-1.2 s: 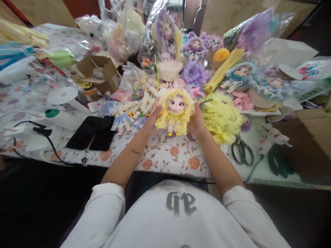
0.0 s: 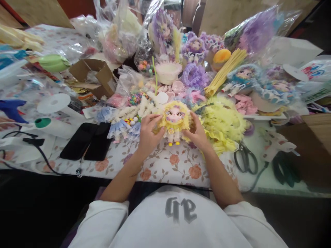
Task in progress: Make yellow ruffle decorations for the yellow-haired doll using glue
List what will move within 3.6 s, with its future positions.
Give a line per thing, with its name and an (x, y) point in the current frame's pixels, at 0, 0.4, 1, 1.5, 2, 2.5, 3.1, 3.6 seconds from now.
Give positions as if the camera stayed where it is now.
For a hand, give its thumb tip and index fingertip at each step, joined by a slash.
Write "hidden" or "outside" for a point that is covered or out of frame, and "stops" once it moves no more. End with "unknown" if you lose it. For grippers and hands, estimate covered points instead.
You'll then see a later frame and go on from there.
left hand: (164, 126)/(164, 117) (162, 121)/(162, 121) (152, 123)/(151, 106) (160, 112)/(155, 116) (158, 112)/(153, 112) (156, 111)/(153, 109) (156, 112)/(152, 109) (160, 110)/(156, 113)
right hand: (182, 129)/(188, 111) (194, 124)/(188, 121) (198, 124)/(198, 112) (199, 117)/(202, 120) (200, 117)/(201, 115) (202, 117)/(203, 114) (200, 118)/(203, 116) (199, 114)/(203, 118)

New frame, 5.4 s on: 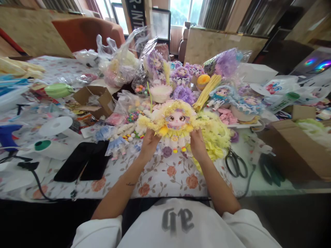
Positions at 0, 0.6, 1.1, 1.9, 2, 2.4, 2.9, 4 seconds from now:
yellow-haired doll: (176, 125) (181, 133) (207, 111) (262, 65) (254, 47) (224, 31) (203, 49) (186, 59)
left hand: (163, 133)/(160, 130) (162, 141)/(161, 136) (155, 157)/(160, 147) (151, 148)/(156, 138) (152, 147)/(156, 137) (150, 145)/(154, 134) (149, 144)/(152, 135) (150, 144)/(151, 136)
right hand: (189, 131)/(190, 129) (189, 137)/(188, 137) unknown

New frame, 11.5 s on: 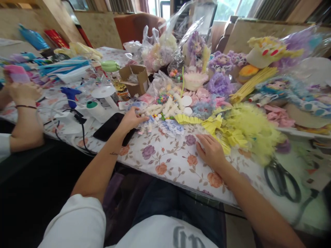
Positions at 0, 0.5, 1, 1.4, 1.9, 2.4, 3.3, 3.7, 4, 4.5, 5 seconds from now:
doll body with blue skirt: (145, 121) (149, 125) (169, 117) (198, 135) (197, 137) (201, 136) (209, 136) (202, 134) (203, 134) (197, 133) (148, 130)
left hand: (149, 119)/(140, 111) (150, 121)/(146, 121) (169, 115)/(165, 115) (201, 134)/(196, 131) (201, 133)/(203, 130) (206, 129)/(207, 129) (216, 128)/(214, 117) (210, 135)/(205, 133) (208, 132)/(204, 134) (204, 126)/(200, 130) (156, 127)/(154, 129)
right hand: (197, 142)/(193, 136) (198, 143)/(194, 139) (197, 141)/(196, 135) (199, 138)/(198, 138) (199, 140)/(200, 141) (203, 137)/(201, 135) (197, 147)/(198, 138) (195, 147)/(194, 142) (198, 141)/(199, 142) (195, 146)/(193, 141) (193, 144)/(189, 139)

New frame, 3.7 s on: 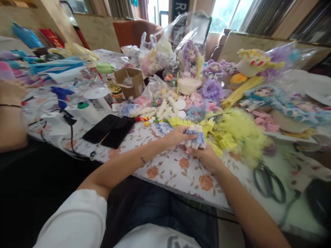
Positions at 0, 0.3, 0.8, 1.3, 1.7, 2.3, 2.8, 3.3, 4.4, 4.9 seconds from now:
doll body with blue skirt: (195, 137) (195, 137) (189, 136) (142, 132) (140, 126) stops
blue lace-edged ruffle strip: (130, 110) (130, 110) (130, 110) (130, 110) (130, 110) (129, 108) (124, 103) (193, 146) (200, 136) (193, 142)
left hand: (201, 138)/(198, 137) (200, 136)/(197, 137) (196, 130)/(193, 133) (149, 129)/(147, 132) (145, 118)/(142, 117) (129, 106)/(126, 105) (128, 94)/(125, 92) (195, 139)/(193, 139) (188, 134)/(187, 131) (193, 138)/(194, 135)
right hand: (188, 150)/(187, 145) (190, 144)/(191, 146) (187, 149)/(186, 144) (186, 147)/(183, 142) (186, 147)/(183, 144) (185, 147)/(182, 146) (184, 148)/(181, 147) (193, 141)/(191, 138) (217, 130)/(212, 132) (193, 140)/(197, 138)

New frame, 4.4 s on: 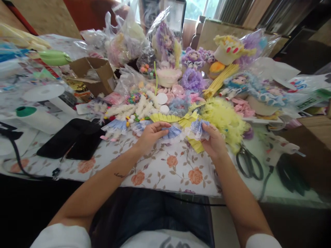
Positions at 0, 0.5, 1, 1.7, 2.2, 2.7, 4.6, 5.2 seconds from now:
blue lace-edged ruffle strip: (184, 132) (178, 139) (176, 139) (178, 139) (180, 138) (180, 138) (179, 140) (179, 141)
left hand: (171, 131)/(171, 127) (177, 135)/(178, 132) (176, 140)/(175, 129) (179, 144)/(175, 135) (92, 101)/(94, 99) (103, 101)/(95, 99) unknown
right hand: (200, 124)/(196, 126) (177, 136)/(181, 134) (175, 139)/(178, 139) (178, 138)/(181, 139) (181, 134)/(183, 136) (180, 134)/(183, 137) (179, 136)/(181, 139) (179, 136)/(181, 139)

